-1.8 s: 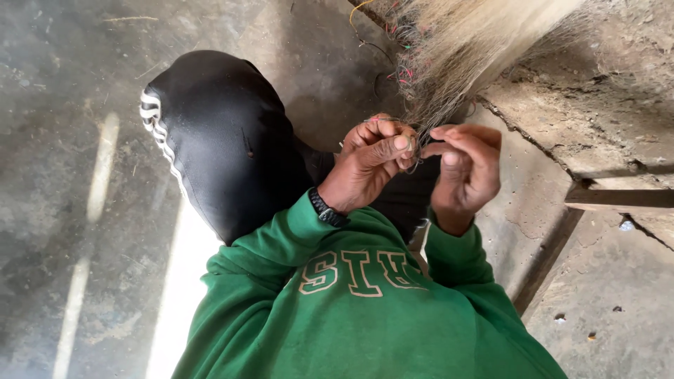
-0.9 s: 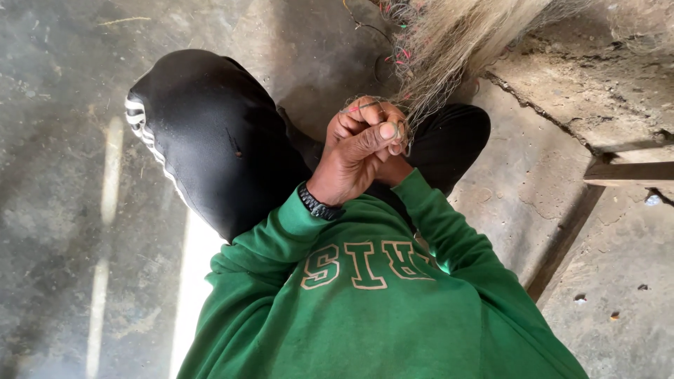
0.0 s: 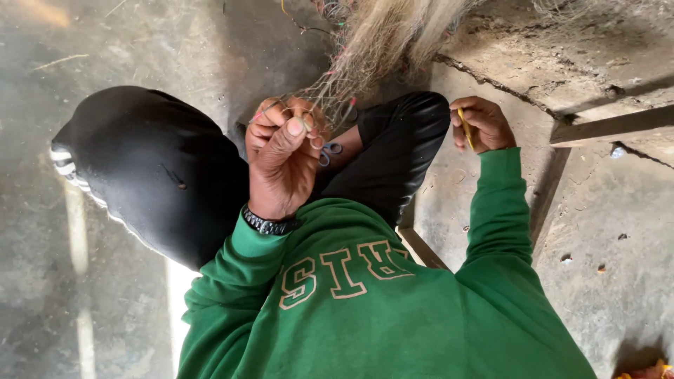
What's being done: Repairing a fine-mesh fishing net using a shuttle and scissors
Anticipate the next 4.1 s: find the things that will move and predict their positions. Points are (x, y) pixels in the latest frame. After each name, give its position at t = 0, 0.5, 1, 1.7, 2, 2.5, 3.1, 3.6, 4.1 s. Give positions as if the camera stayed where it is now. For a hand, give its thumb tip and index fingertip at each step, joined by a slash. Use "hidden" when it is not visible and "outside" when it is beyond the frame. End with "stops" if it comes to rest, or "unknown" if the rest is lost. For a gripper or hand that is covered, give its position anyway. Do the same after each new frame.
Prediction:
yellow netting shuttle: (465, 128) (485, 146) (539, 155) (563, 89) (562, 65) (468, 114) (442, 134) (438, 136) (475, 156)
fine-mesh fishing net: (379, 40) (382, 37) (382, 38) (407, 34) (403, 24) (389, 30) (389, 26) (383, 34) (382, 37)
left hand: (301, 122)/(286, 129) (296, 115)/(281, 132) (289, 115)/(272, 134) (322, 133)/(299, 153) (319, 135)/(298, 154) (334, 118)/(315, 131) (344, 120)/(324, 125) (331, 111)/(312, 125) (308, 104)/(289, 115)
right hand: (464, 117)/(454, 107) (495, 148)/(474, 140) (541, 160)/(527, 151) (598, 75)/(606, 57) (598, 65)/(603, 58) (483, 98)/(491, 100) (453, 133)/(459, 129) (449, 144)/(439, 146) (476, 157)/(460, 161)

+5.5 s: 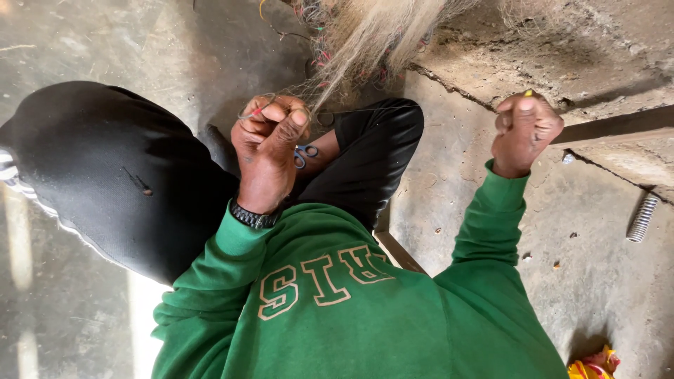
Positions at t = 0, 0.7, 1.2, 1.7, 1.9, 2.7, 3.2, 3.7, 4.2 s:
yellow netting shuttle: (528, 95) (598, 84) (508, 149) (335, 150) (337, 142) (332, 135) (334, 132) (330, 135) (317, 158)
fine-mesh fishing net: (369, 40) (369, 33) (348, 21) (345, 25) (347, 27) (351, 26) (355, 25) (353, 27) (349, 26)
left hand: (302, 113)/(277, 128) (316, 122)/(296, 136) (307, 134)/(285, 144) (309, 131)/(293, 132) (312, 132)/(295, 136) (316, 135)/(302, 139) (316, 133)/(302, 139) (321, 135)/(304, 145) (329, 139)/(319, 150)
right hand: (525, 101)/(499, 111) (618, 90)/(608, 77) (514, 156)/(497, 133) (341, 146)/(341, 143) (343, 140)/(343, 137) (336, 137)/(341, 132) (336, 136)/(342, 133) (325, 145)/(338, 116) (322, 158)/(320, 152)

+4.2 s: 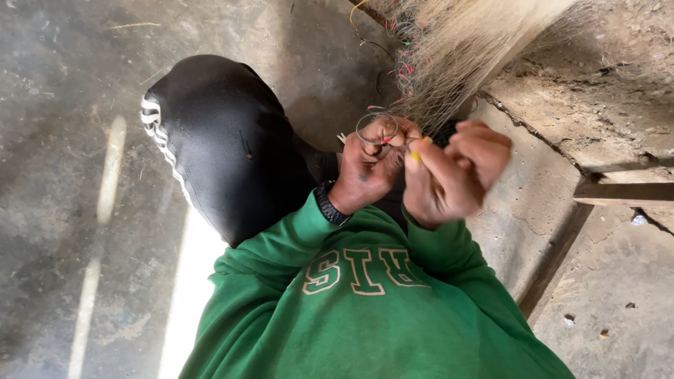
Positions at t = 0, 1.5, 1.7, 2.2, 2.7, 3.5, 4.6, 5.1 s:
yellow netting shuttle: (415, 157) (368, 223) (357, 219) (381, 216) (426, 157) (406, 156) (437, 170) (449, 176)
left hand: (417, 145)/(404, 154) (380, 142)/(386, 153) (386, 147)/(392, 159) (403, 164)/(393, 168) (397, 161)/(390, 165) (401, 157)/(396, 157) (377, 144)/(394, 138) (389, 150)/(407, 149)
right hand: (420, 158)/(419, 152) (347, 233)/(339, 199) (337, 233)/(335, 197) (374, 231)/(365, 200) (430, 154)/(432, 155) (403, 156)/(405, 141) unknown

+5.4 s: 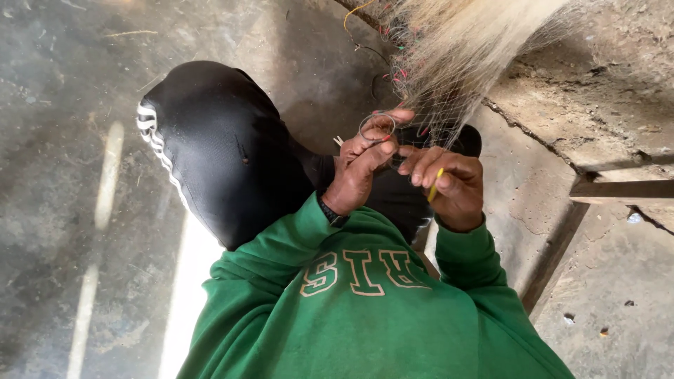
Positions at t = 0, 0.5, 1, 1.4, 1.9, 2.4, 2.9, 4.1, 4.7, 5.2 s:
yellow netting shuttle: (435, 184) (429, 183) (433, 180) (442, 184) (450, 184) (443, 182) (442, 177) (429, 183) (453, 187) (442, 189)
left hand: (390, 145)/(396, 151) (409, 126)/(432, 135) (374, 115)/(383, 119) (380, 128)/(378, 125) (362, 117)/(380, 134) (358, 119)/(377, 127) (359, 138)/(377, 143) (396, 171)/(389, 166) (391, 170)/(377, 154) (402, 181)/(386, 167)
right hand: (444, 181)/(429, 188) (427, 188)/(415, 195) (434, 186)/(422, 192) (446, 181)/(432, 190) (454, 188)/(440, 196) (444, 188)/(431, 194) (448, 171)/(433, 179) (404, 175)/(408, 174) (424, 185)/(423, 167) (436, 178)/(430, 157)

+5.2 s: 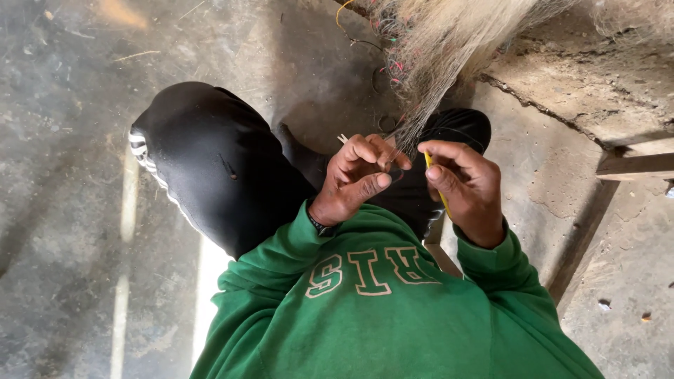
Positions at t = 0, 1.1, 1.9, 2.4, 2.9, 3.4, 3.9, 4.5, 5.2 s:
yellow netting shuttle: (437, 183) (411, 177) (515, 178) (453, 212) (444, 223) (446, 233) (421, 242) (421, 251) (452, 192)
fine-mesh fishing net: (444, 45) (451, 50) (434, 49) stops
left hand: (390, 179)/(372, 166) (398, 181)/(385, 172) (387, 168)/(368, 165) (389, 167)/(367, 155) (386, 165)/(361, 153) (397, 165)/(384, 164) (410, 164)/(404, 161) (406, 154)/(404, 161) (407, 152)/(404, 160)
right hand: (429, 172)/(422, 150) (420, 158)/(423, 148) (535, 178)/(525, 168) (427, 207)/(408, 204) (420, 222)/(396, 222) (423, 232)/(401, 230) (397, 241)/(374, 236) (393, 256)/(374, 248) (433, 195)/(414, 168)

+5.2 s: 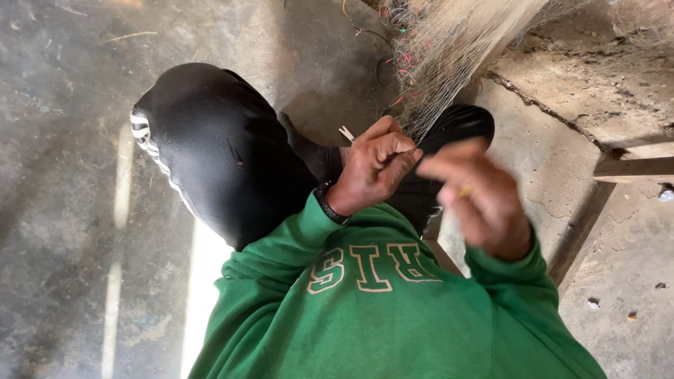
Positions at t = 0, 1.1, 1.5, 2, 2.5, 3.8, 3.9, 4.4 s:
yellow netting shuttle: (463, 193) (428, 152) (430, 153) (416, 141) (431, 169) (444, 245) (448, 248) (417, 259)
left hand: (417, 150)/(413, 158) (421, 157)/(417, 173) (424, 162)/(418, 172) (423, 155)/(409, 162) (424, 144)/(417, 153) (399, 164)/(388, 163) (392, 163)/(376, 158) (403, 186)/(377, 163)
right hand: (444, 195)/(425, 167) (436, 152)/(432, 144) (430, 154)/(431, 140) (412, 140)/(410, 132) (422, 199)/(425, 196) (422, 239)/(401, 239) (423, 242)/(399, 240) (395, 290)/(365, 240)

